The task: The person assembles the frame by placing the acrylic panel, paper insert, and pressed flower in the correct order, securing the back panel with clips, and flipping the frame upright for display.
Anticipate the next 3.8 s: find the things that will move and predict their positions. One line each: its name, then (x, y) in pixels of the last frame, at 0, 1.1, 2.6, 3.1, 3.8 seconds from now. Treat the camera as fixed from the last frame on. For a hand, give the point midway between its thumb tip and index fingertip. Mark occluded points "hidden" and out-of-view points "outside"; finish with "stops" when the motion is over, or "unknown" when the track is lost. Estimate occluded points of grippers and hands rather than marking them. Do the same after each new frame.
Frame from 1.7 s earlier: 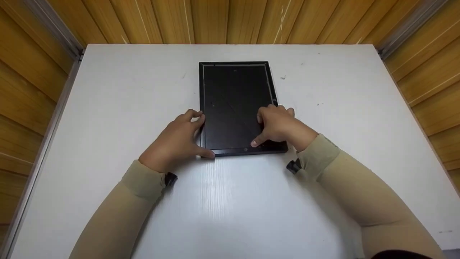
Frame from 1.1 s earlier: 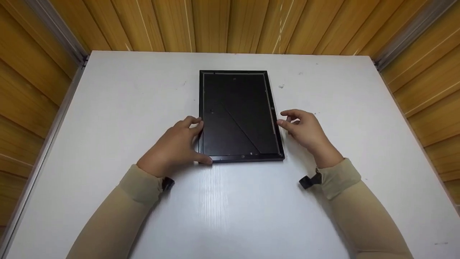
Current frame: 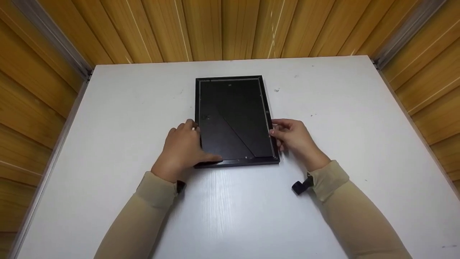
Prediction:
left hand: (213, 148) (217, 156) (201, 135) stops

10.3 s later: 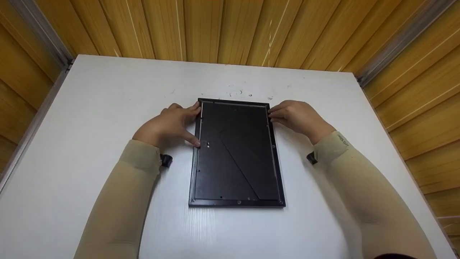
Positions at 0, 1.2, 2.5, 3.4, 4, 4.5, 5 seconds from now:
right hand: (275, 121) (272, 124) (274, 125) (274, 124) (273, 125) (275, 129) (274, 132)

